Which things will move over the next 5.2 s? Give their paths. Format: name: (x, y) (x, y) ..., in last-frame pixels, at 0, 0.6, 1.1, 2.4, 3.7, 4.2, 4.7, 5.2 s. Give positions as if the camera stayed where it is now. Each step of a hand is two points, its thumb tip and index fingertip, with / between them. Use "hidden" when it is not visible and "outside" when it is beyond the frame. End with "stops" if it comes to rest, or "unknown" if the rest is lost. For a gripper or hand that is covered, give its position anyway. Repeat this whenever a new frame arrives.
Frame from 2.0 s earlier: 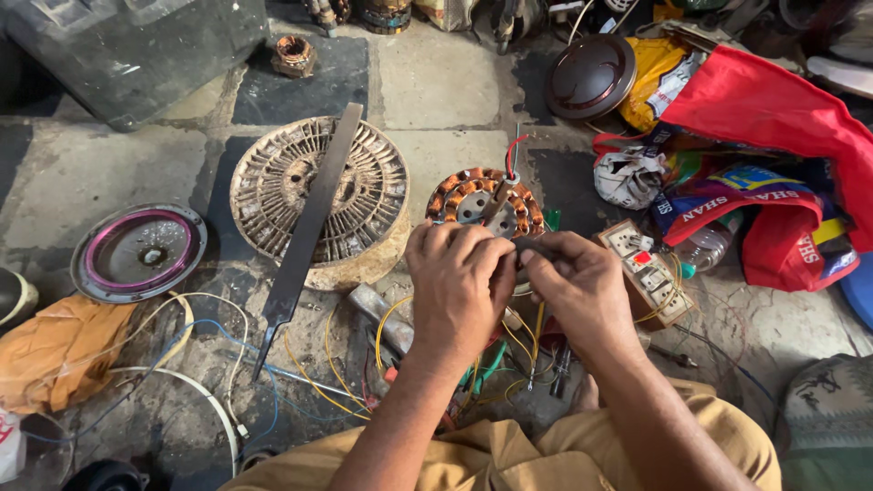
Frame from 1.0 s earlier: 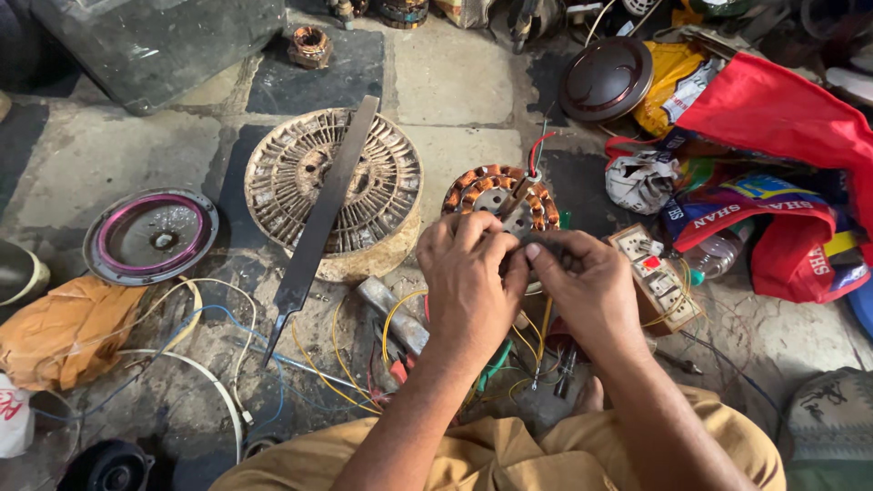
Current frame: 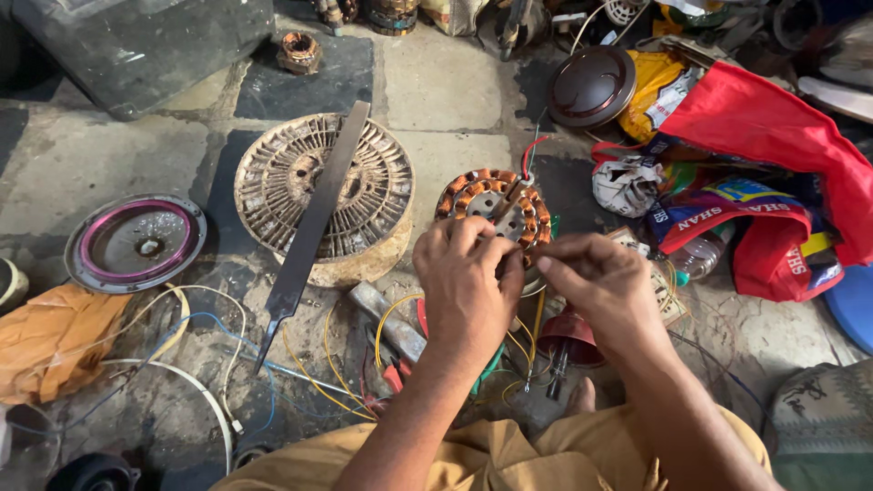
small dark sandpaper piece: (537, 254) (535, 248) (534, 244) (534, 253) (577, 255) (532, 248) (553, 231) (633, 188)
right hand: (548, 265)/(548, 254) (585, 203)/(603, 171) (538, 248)/(540, 234) (538, 261)/(536, 246) (593, 252)/(570, 253) (533, 257)/(531, 246) (551, 237)/(552, 241) (617, 201)/(610, 190)

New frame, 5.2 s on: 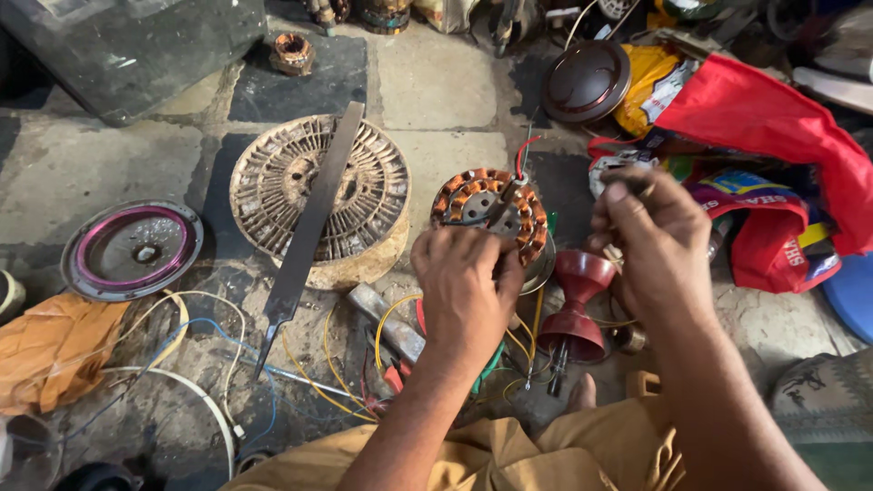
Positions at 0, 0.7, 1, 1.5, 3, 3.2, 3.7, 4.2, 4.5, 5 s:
small dark sandpaper piece: (625, 181) (523, 238) (519, 242) (532, 246) (550, 236) (532, 239) (582, 209) (527, 240) (604, 205) (526, 247)
right hand: (609, 195)/(602, 184) (526, 253)/(526, 233) (526, 250)/(527, 239) (537, 253)/(540, 222) (548, 240)/(549, 236) (534, 247)/(531, 232) (573, 221)/(563, 221) (533, 241)/(533, 240) (610, 215)/(599, 200) (534, 260)/(535, 248)

